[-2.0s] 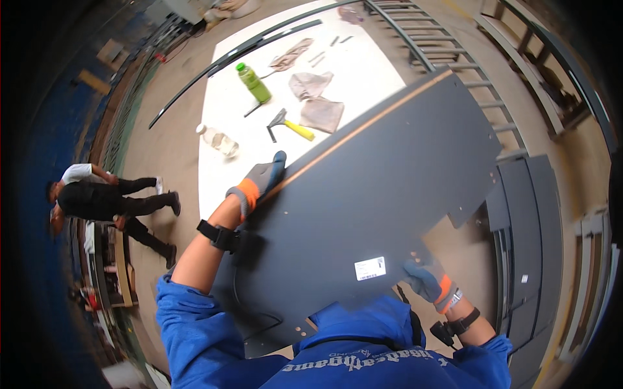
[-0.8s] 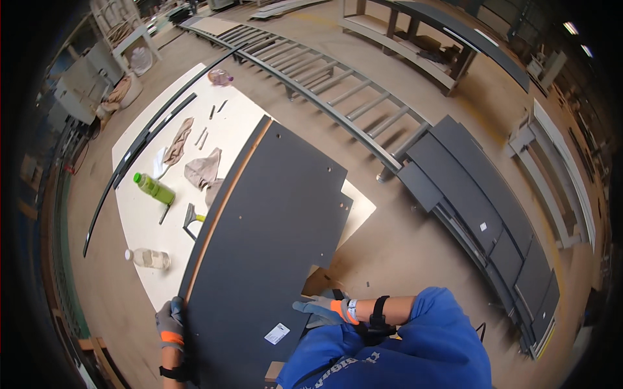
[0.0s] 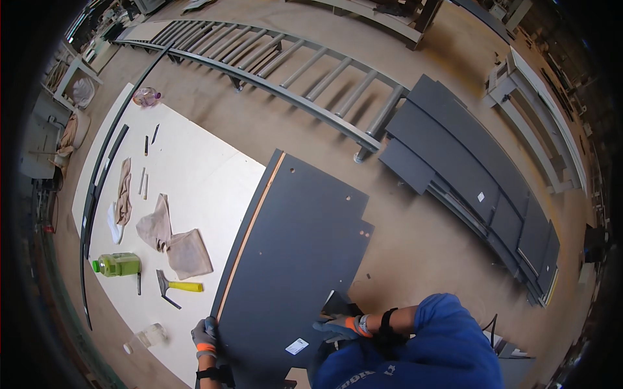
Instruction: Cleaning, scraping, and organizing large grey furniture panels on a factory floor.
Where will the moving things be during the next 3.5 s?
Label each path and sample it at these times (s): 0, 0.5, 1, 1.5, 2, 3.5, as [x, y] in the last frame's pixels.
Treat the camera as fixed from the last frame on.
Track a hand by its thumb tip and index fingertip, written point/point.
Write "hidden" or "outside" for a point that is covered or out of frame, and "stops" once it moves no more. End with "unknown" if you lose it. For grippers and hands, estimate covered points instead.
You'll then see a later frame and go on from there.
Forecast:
large notched grey panel with groove: [282, 289] [285, 289] [290, 294] [288, 293] [280, 289] outside
left hand: [209, 318]/[210, 327] [213, 312]/[215, 319] [214, 312]/[215, 322] [214, 313]/[217, 321] [215, 304]/[215, 306] outside
right hand: [317, 329]/[315, 323] [322, 293]/[321, 294] [406, 138]/[390, 138] [415, 154]/[408, 160] [319, 334]/[318, 336] [280, 357]/[290, 362]

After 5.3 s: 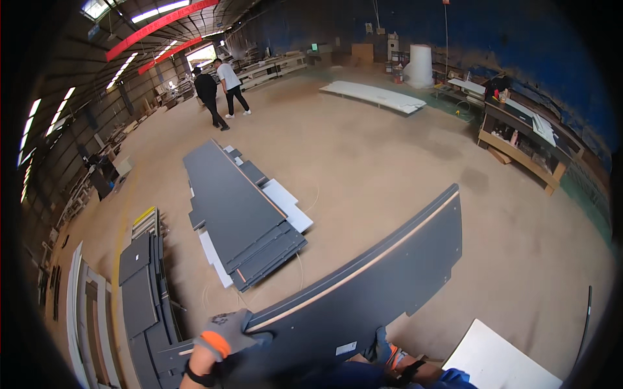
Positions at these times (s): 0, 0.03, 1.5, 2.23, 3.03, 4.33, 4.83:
large notched grey panel with groove: [336, 316] [334, 317] [262, 254] [261, 216] [242, 213] [250, 220] [252, 223]
left hand: [275, 341]/[251, 330] [272, 341]/[249, 329] [209, 281]/[206, 276] [232, 229]/[225, 232] [208, 239]/[202, 246] [225, 261]/[218, 269] [228, 277]/[229, 281]
right hand: [377, 327]/[357, 328] [375, 326]/[356, 326] [310, 262]/[291, 258] [318, 215]/[300, 234] [274, 241]/[277, 249] [286, 225]/[305, 226] [287, 217]/[297, 223]

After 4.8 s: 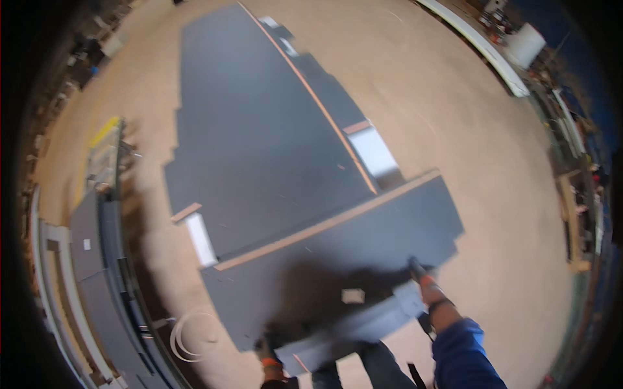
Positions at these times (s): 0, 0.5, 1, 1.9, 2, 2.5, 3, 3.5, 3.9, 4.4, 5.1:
large notched grey panel with groove: [336, 263] [336, 260] [316, 270] [318, 252] [316, 253] [314, 255] [314, 255] [314, 255] [314, 255] [313, 255] [322, 272]
left hand: [260, 339]/[260, 338] [267, 340]/[263, 337] [258, 342]/[259, 336] [257, 341]/[258, 341] [256, 342]/[258, 341] [248, 358]/[245, 360] [279, 351]/[269, 349] [291, 350]/[274, 348] [289, 347]/[277, 347] [242, 333]/[247, 326] [235, 348]/[240, 341]
right hand: [407, 259]/[413, 264] [418, 251]/[427, 254] [428, 254]/[424, 247] [394, 275]/[399, 275] [392, 276]/[398, 274] [397, 293]/[409, 291] [383, 306]/[390, 296] [387, 307]/[395, 295] [391, 303]/[399, 293] [398, 255]/[398, 254] [420, 265]/[415, 267]

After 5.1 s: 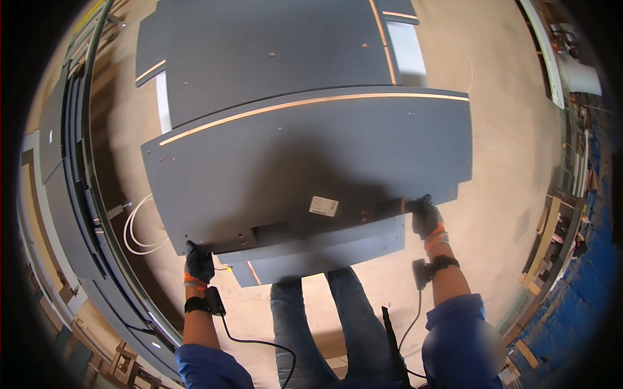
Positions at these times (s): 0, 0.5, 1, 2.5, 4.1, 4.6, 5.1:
left hand: [189, 244]/[196, 235] [194, 248]/[202, 241] [229, 305]/[238, 302] outside [429, 374]/[424, 372] outside/[381, 388] outside/[320, 386]
right hand: [422, 200]/[415, 200] [407, 205]/[411, 200] [426, 337]/[426, 338] outside/[436, 373] outside outside [237, 380]/[241, 369]

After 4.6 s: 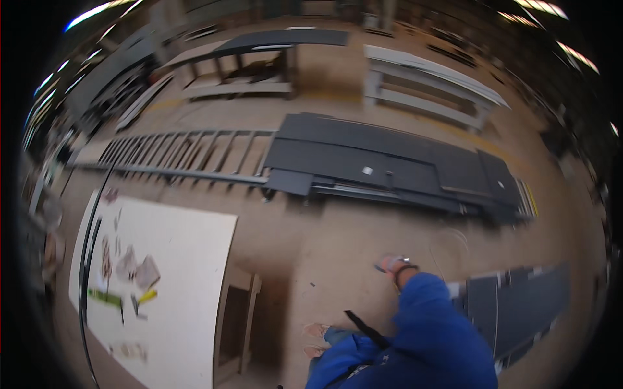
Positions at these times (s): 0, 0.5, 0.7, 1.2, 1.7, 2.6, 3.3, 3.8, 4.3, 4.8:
left hand: [277, 384]/outside [274, 311]/[275, 314] [285, 284]/[284, 283] [296, 234]/[294, 235] [395, 180]/[389, 184] [442, 167]/[438, 170] [453, 177]/[451, 183] [488, 197]/[484, 201] [490, 200]/[488, 203] [487, 204]/[484, 208]
right hand: [371, 264]/[372, 265] [436, 288]/[437, 293] [415, 258]/[415, 265] [412, 270]/[408, 281] [435, 262]/[431, 271] [493, 210]/[491, 222] [512, 199]/[514, 208] [518, 211]/[524, 215] [515, 209]/[521, 212] [514, 221]/[517, 229]

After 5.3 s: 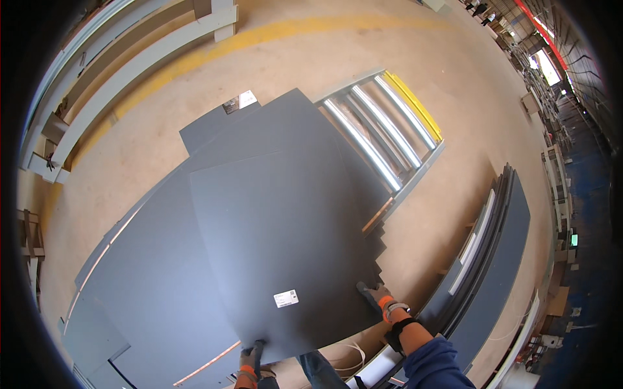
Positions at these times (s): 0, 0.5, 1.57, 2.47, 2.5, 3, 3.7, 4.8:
rectangular grey panel with white label: [280, 255] [274, 271] hidden hidden hidden hidden hidden hidden
left hand: [256, 346]/[254, 343] [220, 345]/[224, 356] unknown
right hand: [361, 285]/[376, 284] [371, 311]/[378, 312] unknown

